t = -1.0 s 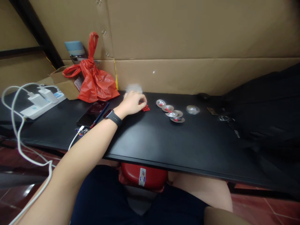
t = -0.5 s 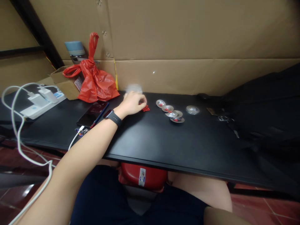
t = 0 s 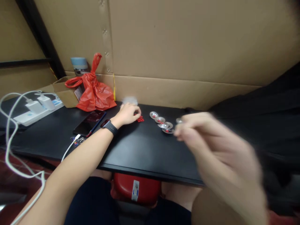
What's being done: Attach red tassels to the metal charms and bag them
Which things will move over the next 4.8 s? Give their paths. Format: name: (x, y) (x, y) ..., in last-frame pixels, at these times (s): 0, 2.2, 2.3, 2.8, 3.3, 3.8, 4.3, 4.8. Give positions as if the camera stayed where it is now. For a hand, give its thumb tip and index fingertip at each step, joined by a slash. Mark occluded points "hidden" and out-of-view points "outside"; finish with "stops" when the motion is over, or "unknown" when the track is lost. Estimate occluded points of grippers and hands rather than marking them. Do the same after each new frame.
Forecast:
round silver metal charm: (154, 115) (154, 115) (154, 115) (157, 107) (150, 111) (178, 119) hidden hidden
left hand: (140, 115)/(140, 116) (139, 115)/(139, 116) (139, 115)/(139, 116) (143, 116)/(143, 116) (146, 113)/(146, 113) (135, 113)/(134, 115) (141, 114)/(143, 114) (149, 113)/(152, 114)

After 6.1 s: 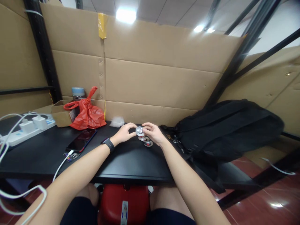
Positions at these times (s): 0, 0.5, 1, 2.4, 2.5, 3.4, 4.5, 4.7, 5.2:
round silver metal charm: (140, 131) (140, 133) (152, 123) hidden hidden hidden hidden hidden hidden
round silver metal charm: (142, 138) (142, 138) (142, 138) (142, 133) (143, 132) (152, 126) hidden hidden hidden
round silver metal charm: (147, 139) (147, 139) (147, 139) (147, 139) (147, 139) (147, 139) (143, 134) (139, 134) (137, 136)
left hand: (139, 133)/(139, 131) (141, 137)/(142, 135) (128, 130)/(127, 131) (130, 131)/(131, 132) (133, 132)/(134, 132) (125, 126)/(125, 128) (131, 129)/(132, 129) (136, 135)/(138, 135) (135, 134)/(135, 135)
right hand: (143, 130)/(142, 127) (143, 132)/(142, 128) (155, 124)/(156, 122) (141, 132)/(142, 132) (141, 130)/(142, 130) (148, 130)/(151, 126) (144, 134)/(142, 133) (140, 135)/(139, 134) (139, 137)/(139, 136)

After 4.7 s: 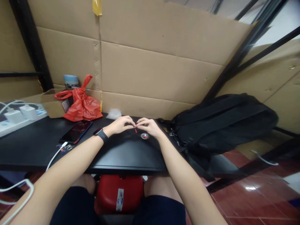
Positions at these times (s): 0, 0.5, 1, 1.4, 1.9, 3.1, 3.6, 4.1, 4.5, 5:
round silver metal charm: (136, 126) (134, 128) (153, 127) (153, 127) hidden hidden hidden hidden hidden hidden
round silver metal charm: (145, 136) (145, 136) (145, 136) (145, 136) (140, 127) (136, 125) (145, 121) (154, 128) (154, 127) (149, 129)
left hand: (133, 127)/(135, 127) (132, 127)/(132, 128) (121, 123)/(120, 124) (121, 123)/(120, 124) (128, 125)/(129, 126) (135, 125)/(136, 126) (124, 122)/(123, 123) (121, 122)/(119, 123) (121, 121)/(121, 123) (113, 134)/(113, 129)
right hand: (137, 128)/(136, 126) (136, 130)/(136, 128) (155, 125)/(154, 122) (151, 128)/(150, 125) (140, 130)/(138, 125) (133, 133)/(139, 127) (142, 126)/(146, 121) (152, 131)/(154, 127) (152, 131)/(153, 127) (147, 133)/(149, 126)

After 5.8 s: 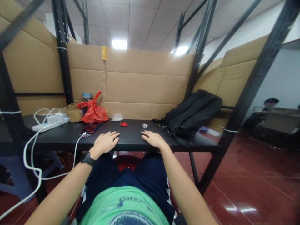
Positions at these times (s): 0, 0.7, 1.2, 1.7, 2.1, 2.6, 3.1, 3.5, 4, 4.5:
round silver metal charm: (145, 126) (145, 126) (145, 126) (145, 126) (145, 126) (146, 126) (140, 118) (135, 120) (133, 120) (133, 122)
left hand: (118, 138)/(120, 134) (124, 145)/(126, 135) (123, 114)/(124, 115) (122, 119)/(123, 119) (124, 121)/(125, 122) (124, 122)/(125, 124) (127, 117)/(128, 118) (128, 119)/(129, 121) (132, 119)/(133, 121) (132, 120)/(133, 122)
right hand: (143, 136)/(141, 133) (143, 128)/(142, 128) (147, 120)/(146, 121) (146, 117)/(146, 120) (144, 122)/(144, 123) (145, 127)/(144, 124) (139, 119)/(139, 116) (134, 122)/(134, 117) (132, 121)/(133, 117) (132, 121)/(134, 119)

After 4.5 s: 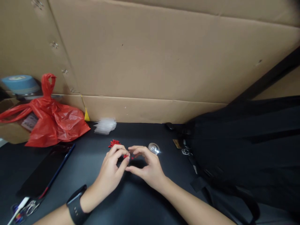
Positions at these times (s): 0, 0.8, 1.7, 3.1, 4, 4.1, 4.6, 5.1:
round silver metal charm: (129, 158) (137, 159) stops
round silver metal charm: hidden hidden (169, 139) (167, 152) (169, 142) (168, 143) (162, 142) (165, 144)
small red tassel: (128, 157) hidden (140, 159) stops
left hand: (127, 156)/(129, 159) (114, 150)/(115, 148) (117, 149)/(117, 151) (118, 149)/(119, 151) (119, 147)/(120, 147) (119, 144)/(119, 143) (118, 146)/(118, 145) (121, 148)/(121, 146)
right hand: (126, 169)/(132, 156) (142, 159)/(142, 162) (157, 153)/(152, 144) (173, 159)/(159, 146) (163, 144)/(167, 136) (163, 147)/(167, 138) (159, 145)/(164, 137) (163, 146)/(168, 139)

